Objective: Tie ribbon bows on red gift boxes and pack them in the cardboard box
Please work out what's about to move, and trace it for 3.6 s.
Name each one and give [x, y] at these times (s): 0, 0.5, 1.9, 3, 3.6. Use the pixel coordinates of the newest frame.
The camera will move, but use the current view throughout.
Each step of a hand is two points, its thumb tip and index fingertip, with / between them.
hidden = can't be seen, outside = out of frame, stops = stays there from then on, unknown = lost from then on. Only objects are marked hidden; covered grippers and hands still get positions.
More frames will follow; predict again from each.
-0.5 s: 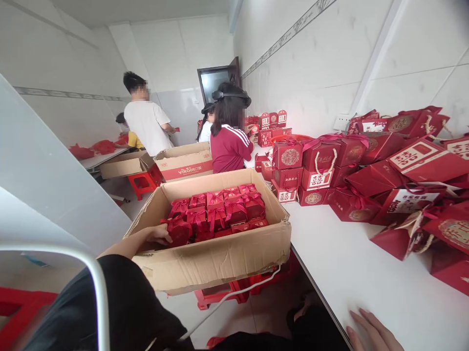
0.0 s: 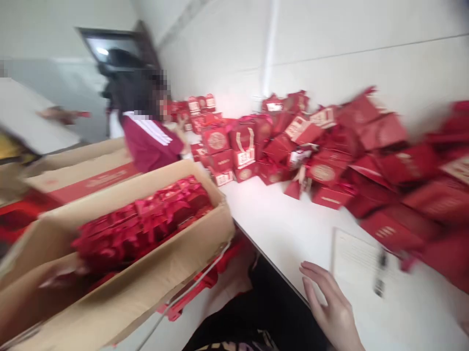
black and clear pen: [381, 271] [386, 265] [412, 277] [418, 280] [440, 291]
lined notepad: [363, 283] [363, 283] [365, 265] [363, 271] [369, 275]
right hand: [311, 278]/[304, 268] [387, 263]/[390, 259] [369, 255]/[383, 270] [372, 256]/[385, 272] [409, 259]/[415, 263]

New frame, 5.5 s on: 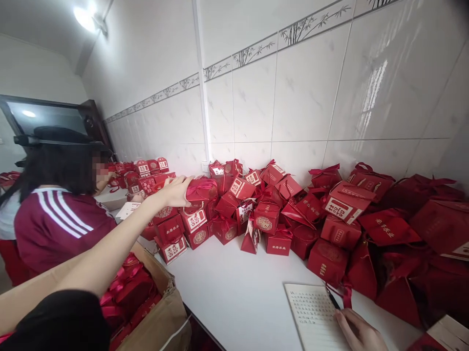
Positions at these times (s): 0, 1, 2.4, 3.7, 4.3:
red gift box with gold rope handles: [200, 192] [270, 321] [261, 321] [262, 333] [262, 336]
black and clear pen: [339, 310] [349, 318] stops
left hand: [191, 205]/[194, 176] [257, 308]/[248, 321] [260, 245]/[257, 238] [249, 324]/[236, 327] [239, 332]/[231, 340]
right hand: [335, 311]/[338, 326] [289, 298]/[299, 322] [291, 246]/[274, 244] [280, 321]/[291, 346] [282, 328]/[291, 348]

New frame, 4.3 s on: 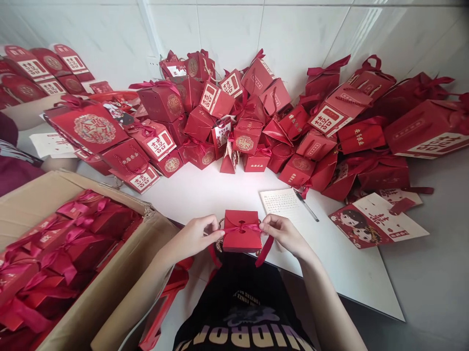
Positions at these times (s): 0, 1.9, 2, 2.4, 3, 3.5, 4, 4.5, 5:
red gift box with gold rope handles: [242, 231] [248, 225] [249, 235] [251, 236] [248, 238] [247, 238] [249, 235] stops
left hand: [222, 233]/[215, 239] [231, 235]/[221, 238] [232, 236]/[221, 238] [234, 227]/[227, 235] [242, 226]/[244, 233] [251, 216]/[253, 217] [243, 227]/[246, 229] [246, 221]/[249, 230] [242, 217]/[247, 230]

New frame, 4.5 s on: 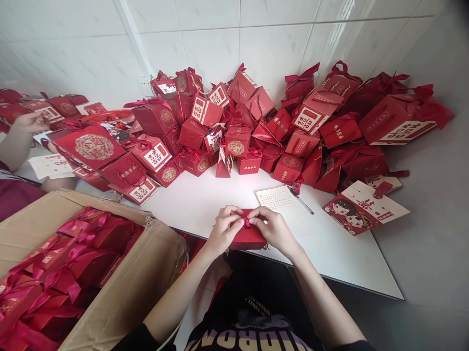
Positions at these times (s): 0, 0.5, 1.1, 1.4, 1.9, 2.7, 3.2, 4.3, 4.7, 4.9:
left hand: [243, 219]/[247, 228] [239, 216]/[245, 228] [242, 218]/[249, 226] [241, 218]/[248, 227] [240, 218]/[247, 226] [233, 224]/[235, 232] [236, 228]/[235, 235] [235, 221]/[233, 231] [235, 220]/[232, 230] [233, 220]/[230, 222]
right hand: [251, 218]/[247, 222] [254, 223]/[252, 223] [250, 220]/[251, 224] [250, 219]/[251, 223] [253, 219]/[249, 223] [266, 222]/[266, 231] [255, 221]/[260, 232] [260, 221]/[265, 231] [267, 222]/[270, 231] [276, 217]/[271, 224]

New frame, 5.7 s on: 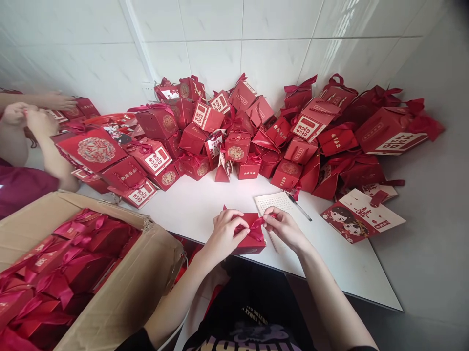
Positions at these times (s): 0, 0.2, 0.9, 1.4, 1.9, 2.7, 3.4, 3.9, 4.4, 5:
red gift box with gold rope handles: [249, 234] [249, 233] [249, 234] [245, 232] [246, 233] [233, 221] [255, 207] [256, 212] [250, 239] [251, 235]
left hand: [246, 230]/[247, 230] [246, 230]/[247, 231] [245, 229]/[246, 227] [231, 228]/[224, 241] [230, 227]/[226, 239] [209, 218]/[208, 212] [212, 228]/[212, 213] [235, 228]/[229, 208] [233, 221]/[234, 217] [243, 221]/[242, 217]
right hand: [263, 215]/[265, 216] [256, 209]/[258, 200] [255, 200]/[259, 198] [255, 231]/[268, 243] [258, 229]/[266, 237] [246, 240]/[255, 213] [270, 203]/[248, 203] [243, 224]/[276, 201] [258, 257]/[278, 223] [254, 255]/[262, 212]

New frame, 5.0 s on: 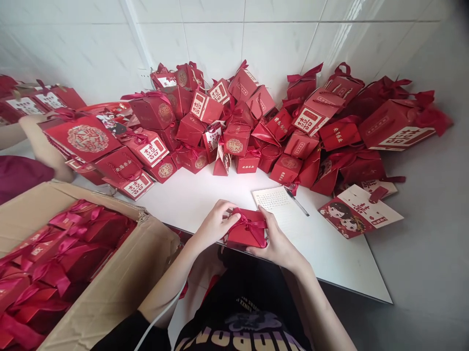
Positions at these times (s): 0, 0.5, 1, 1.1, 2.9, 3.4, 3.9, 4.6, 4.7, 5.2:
red gift box with gold rope handles: [246, 229] [247, 229] [251, 217] [250, 219] [81, 277] hidden hidden hidden hidden hidden
lined notepad: [279, 210] [279, 210] [279, 210] [279, 210] [279, 210] [279, 210] [279, 210] [283, 206] [283, 203] [278, 200]
left hand: [239, 215]/[238, 211] [233, 219]/[226, 230] [257, 248]/[259, 256] [252, 253]/[254, 250] [92, 292]/[55, 271] unknown
right hand: [249, 249]/[258, 206] [249, 248]/[259, 208] [251, 238]/[280, 203] [251, 240]/[283, 202] unknown

